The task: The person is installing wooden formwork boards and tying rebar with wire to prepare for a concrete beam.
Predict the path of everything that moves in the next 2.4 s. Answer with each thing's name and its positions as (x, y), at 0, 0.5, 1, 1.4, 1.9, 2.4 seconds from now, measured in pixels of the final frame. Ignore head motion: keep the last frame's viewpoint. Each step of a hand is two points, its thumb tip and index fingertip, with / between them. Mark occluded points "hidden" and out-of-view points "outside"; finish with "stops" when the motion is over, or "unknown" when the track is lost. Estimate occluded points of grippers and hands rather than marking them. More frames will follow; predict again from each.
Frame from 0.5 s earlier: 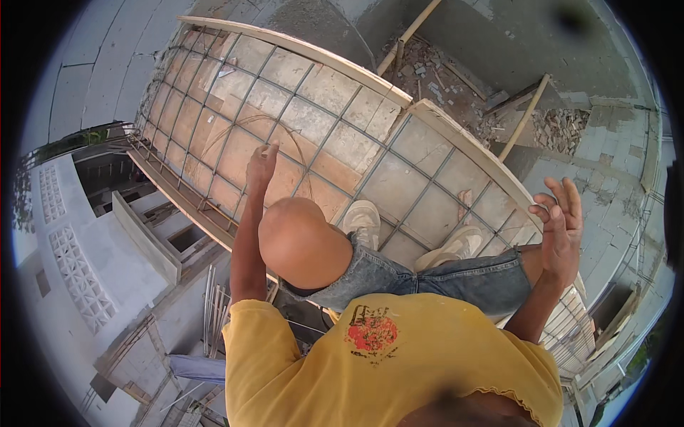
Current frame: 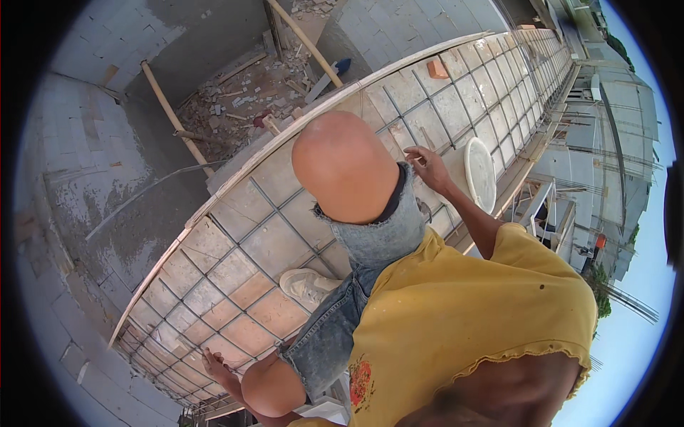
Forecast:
white plastic bucket: (471, 177) (471, 177) (471, 177) (461, 171) (458, 177) (537, 172)
claw hammer: hidden (418, 215) (437, 193) (479, 160) (476, 180) (546, 203)
bundle of thin tie wire: (158, 330) (112, 340) (61, 346) hidden hidden hidden
left hand: (204, 348)/(206, 346) (90, 397)/(93, 393) unknown
right hand: (416, 158)/(413, 148) (414, 219)/(420, 222) (426, 195)/(430, 192) (467, 159)/(474, 157) (472, 188)/(478, 180) (544, 211)/(551, 192)

